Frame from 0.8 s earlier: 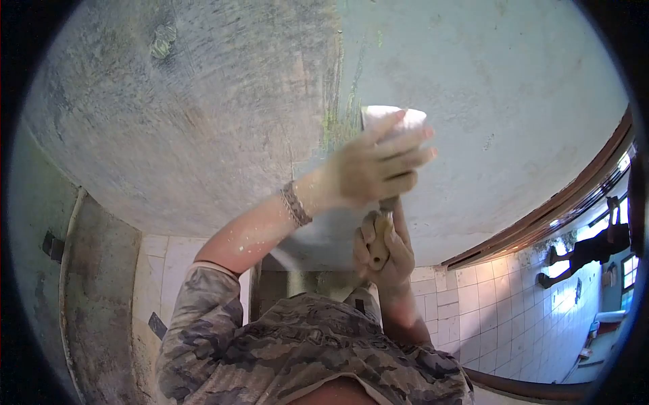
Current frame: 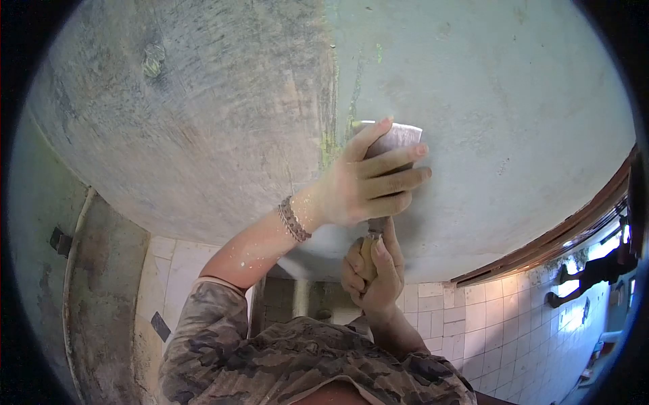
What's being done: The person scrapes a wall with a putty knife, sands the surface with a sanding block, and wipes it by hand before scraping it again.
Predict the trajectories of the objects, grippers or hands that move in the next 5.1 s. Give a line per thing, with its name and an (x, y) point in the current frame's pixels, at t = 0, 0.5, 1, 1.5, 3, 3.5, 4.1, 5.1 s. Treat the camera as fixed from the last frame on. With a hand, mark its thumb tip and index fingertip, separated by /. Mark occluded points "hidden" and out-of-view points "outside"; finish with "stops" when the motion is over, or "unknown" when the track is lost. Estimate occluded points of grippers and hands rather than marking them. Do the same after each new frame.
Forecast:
putty knife with wooden handle: (381, 194) (378, 189) (389, 163) (394, 154) (376, 202) (369, 218) (367, 202) (375, 205)
left hand: (401, 193)/(390, 199) (403, 189)/(387, 192) (417, 159)/(401, 159) (418, 145)/(408, 138) (386, 200)/(390, 197) (383, 220)/(376, 217) (381, 209)/(375, 209) (391, 214)/(383, 209)
right hand: (378, 239)/(372, 205) (371, 234)/(366, 200) (383, 201)/(383, 162) (393, 189)/(385, 149) (380, 238)/(368, 205) (370, 251)/(365, 221) (363, 243)/(359, 214) (374, 245)/(369, 220)

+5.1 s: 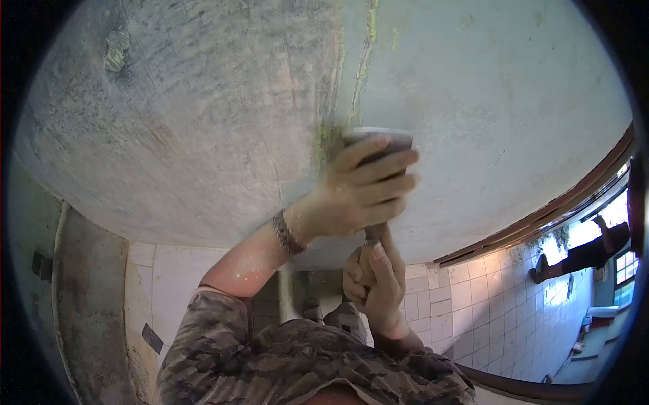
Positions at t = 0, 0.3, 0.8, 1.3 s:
putty knife with wooden handle: (374, 202) (379, 206) (383, 191) (381, 201)
left hand: (395, 212)/(384, 207) (398, 217)/(389, 213) (399, 200)/(397, 195) (403, 208)/(392, 204)

